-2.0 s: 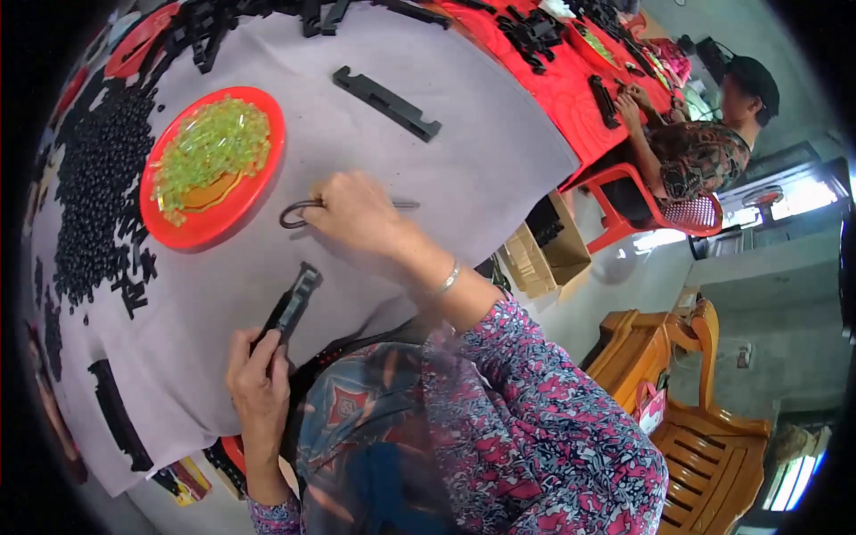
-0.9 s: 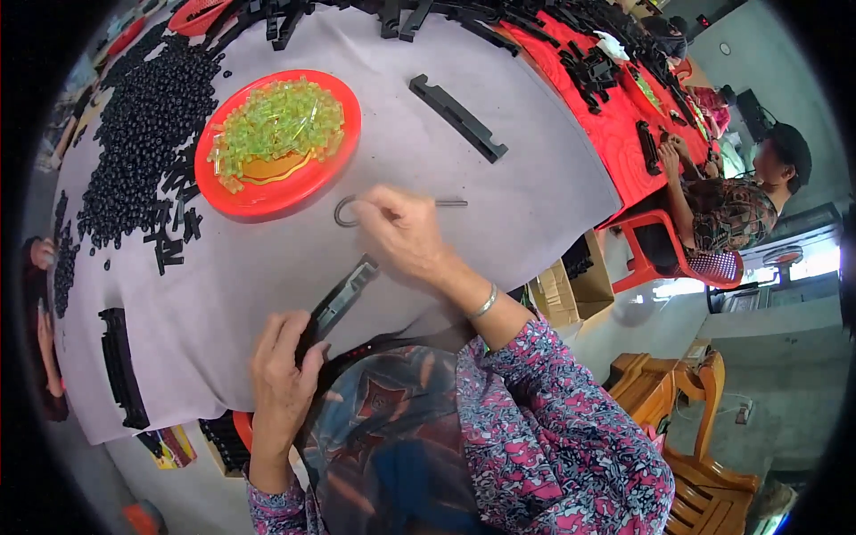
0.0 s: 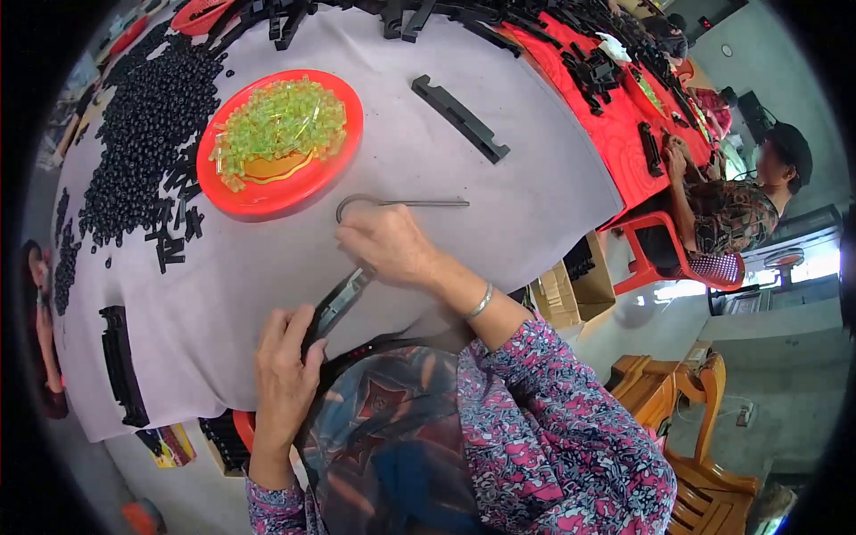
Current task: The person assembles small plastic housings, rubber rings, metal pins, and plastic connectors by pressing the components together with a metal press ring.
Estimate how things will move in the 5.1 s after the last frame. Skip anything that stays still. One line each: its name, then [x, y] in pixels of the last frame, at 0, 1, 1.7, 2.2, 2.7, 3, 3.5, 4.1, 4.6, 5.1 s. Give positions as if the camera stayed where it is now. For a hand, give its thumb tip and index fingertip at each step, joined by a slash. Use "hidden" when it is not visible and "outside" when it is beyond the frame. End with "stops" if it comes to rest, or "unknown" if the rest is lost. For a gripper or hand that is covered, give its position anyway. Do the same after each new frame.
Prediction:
long black plastic housing: [332, 310] [330, 294] [324, 296] [330, 294] [331, 296] [330, 297] [204, 302] [142, 356] [141, 352] [141, 361]
left hand: [313, 345]/[307, 310] [308, 339]/[298, 302] [307, 341]/[297, 303] [314, 350]/[283, 296] [311, 355]/[287, 294] [311, 349]/[284, 293] [208, 350]/[182, 326] [158, 378]/[135, 371] [151, 384]/[119, 380] [165, 363]/[146, 352]
right hand: [342, 236]/[356, 238] [317, 330]/[321, 300] [317, 321]/[325, 299] [314, 374]/[320, 345] [321, 375]/[313, 342] [317, 370]/[311, 345] [345, 276]/[353, 275] [338, 290]/[346, 284] stops

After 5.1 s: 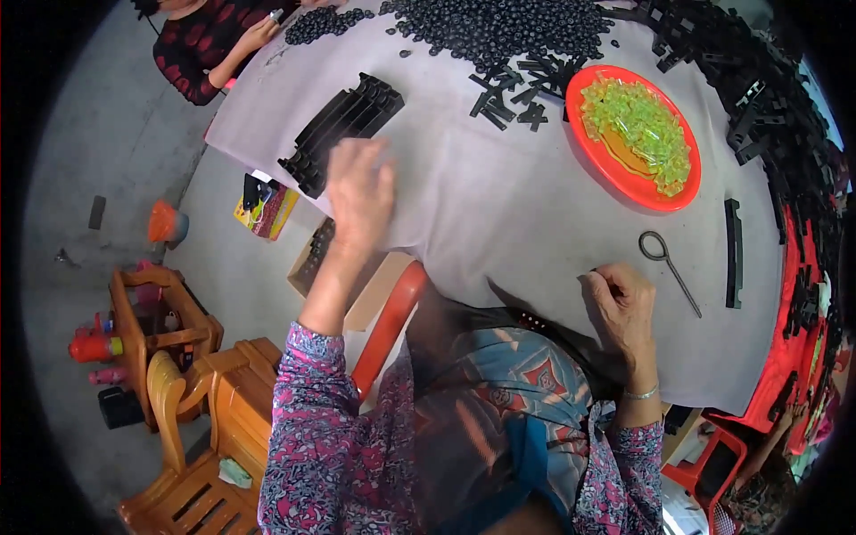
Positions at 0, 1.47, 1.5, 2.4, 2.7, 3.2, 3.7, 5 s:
stack of black plastic housings: [341, 127] [341, 127] [341, 127] [341, 127] [341, 127] [345, 129] [300, 151] [323, 272]
left hand: [391, 166]/[387, 142] [454, 178]/[456, 166] [454, 178]/[457, 166] [424, 167]/[423, 146] [341, 123]/[323, 98] [349, 132]/[336, 107] [303, 148]/[280, 129] [330, 276]/[307, 294]
right hand: [592, 278]/[598, 280] [612, 264]/[615, 276] [611, 264]/[615, 275] [601, 272]/[607, 278] [598, 271]/[606, 277] [600, 272]/[606, 278] [602, 270]/[607, 276] [621, 269]/[624, 278]

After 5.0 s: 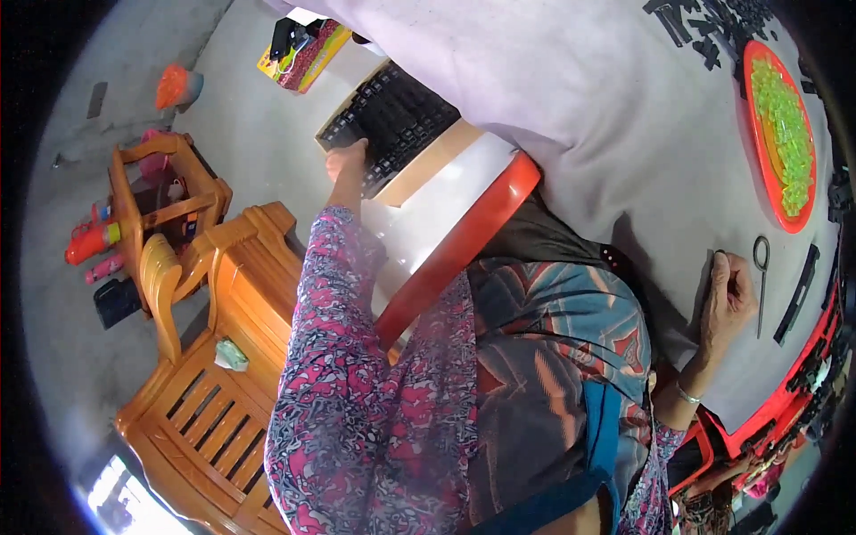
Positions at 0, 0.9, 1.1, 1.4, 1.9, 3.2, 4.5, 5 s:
long black plastic housing: [798, 293] [798, 293] [798, 293] [798, 293] [798, 293] [798, 293] [684, 212] [682, 218]
left hand: [366, 140]/[335, 157] [369, 136]/[341, 154] [374, 134]/[345, 151] [375, 135]/[345, 150] [372, 130]/[342, 150] outside [691, 222]/[730, 189] [684, 215]/[707, 197]
right hand: [721, 255]/[718, 264] [723, 259]/[721, 268] [723, 259]/[720, 268] [723, 258]/[722, 269] [722, 257]/[719, 270] [756, 274]/[757, 276] [705, 264]/[720, 250] [707, 266]/[736, 257]

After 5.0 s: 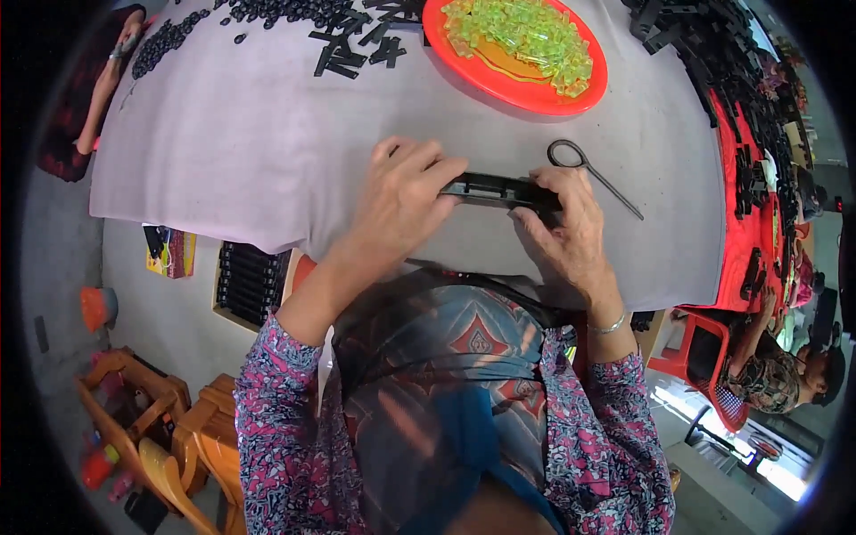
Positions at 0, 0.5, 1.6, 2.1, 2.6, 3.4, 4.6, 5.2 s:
long black plastic housing: [487, 190] [484, 196] [485, 193] [483, 193] [484, 188] [537, 139] [497, 218] [495, 219]
left hand: [452, 198]/[458, 167] [461, 204]/[461, 168] [461, 203]/[462, 168] [459, 203]/[461, 170] [450, 200]/[459, 171] [505, 255]/[495, 181] [472, 230]/[480, 196] [472, 232]/[484, 199]
right hand: [521, 213]/[535, 183] [515, 221]/[527, 187] [513, 218]/[527, 186] [513, 219]/[527, 186] [519, 211]/[541, 172] [527, 183]/[496, 179] [516, 150]/[514, 141] [467, 48]/[447, 25]

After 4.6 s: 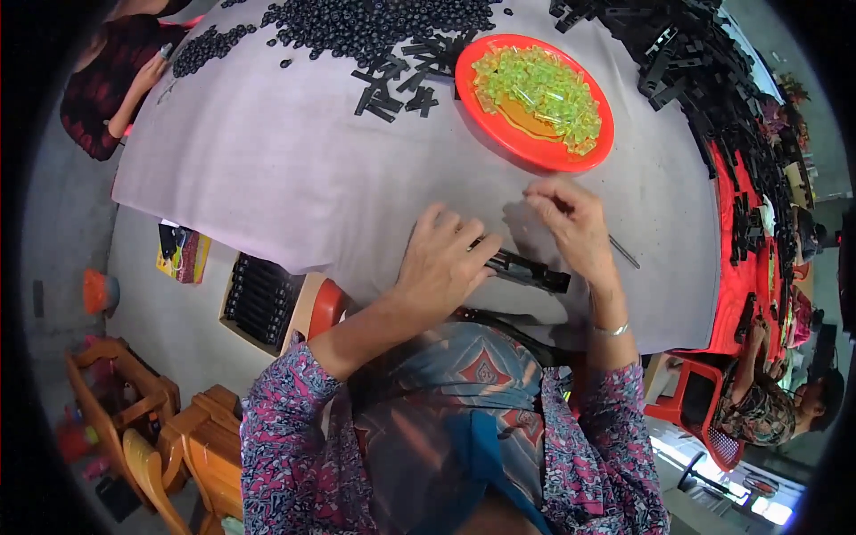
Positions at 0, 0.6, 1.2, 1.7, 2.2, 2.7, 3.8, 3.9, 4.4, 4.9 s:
long black plastic housing: [506, 263] [502, 263] [503, 265] [505, 267] [495, 265] [491, 271] [498, 269] [500, 270] [492, 266] [487, 267]
small translucent green tube: hidden hidden [506, 126] [526, 258] [506, 263] [494, 266] [499, 259] [501, 263] [490, 264] [484, 266]
right hand: [528, 202]/[526, 193] [490, 103]/[474, 80] [516, 138]/[518, 136] [549, 260]/[544, 247] [525, 279]/[523, 260] [514, 279]/[517, 263] [521, 263]/[523, 256] [529, 265]/[529, 257] [503, 292]/[498, 273] [498, 289]/[494, 275]

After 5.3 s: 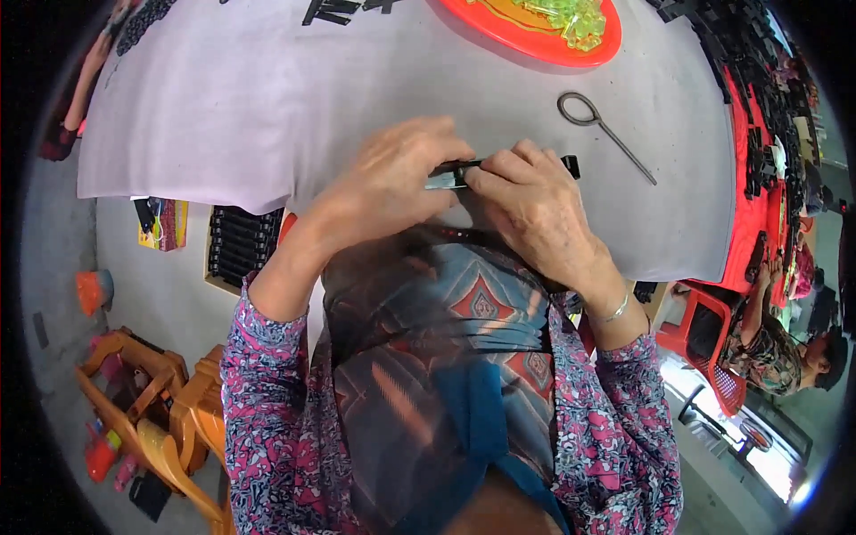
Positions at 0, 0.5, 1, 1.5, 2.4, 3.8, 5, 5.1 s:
metal press rod with ring handle: [606, 130] [606, 130] [606, 130] [606, 130] [604, 125] [615, 148] [592, 127] [594, 118]
left hand: [446, 193]/[460, 150] [447, 184]/[462, 155] [444, 192]/[456, 151] [438, 150]/[443, 123] [464, 180]/[481, 150] [470, 180]/[481, 147] [323, 56]/[326, 34] [299, 49]/[299, 27]
right hand: [487, 204]/[480, 191] [488, 197]/[476, 178] [566, 145]/[568, 138] [537, 164]/[535, 154] [576, 117]/[591, 98] [635, 99]/[614, 165] [576, 107]/[582, 119] [576, 105]/[583, 114]

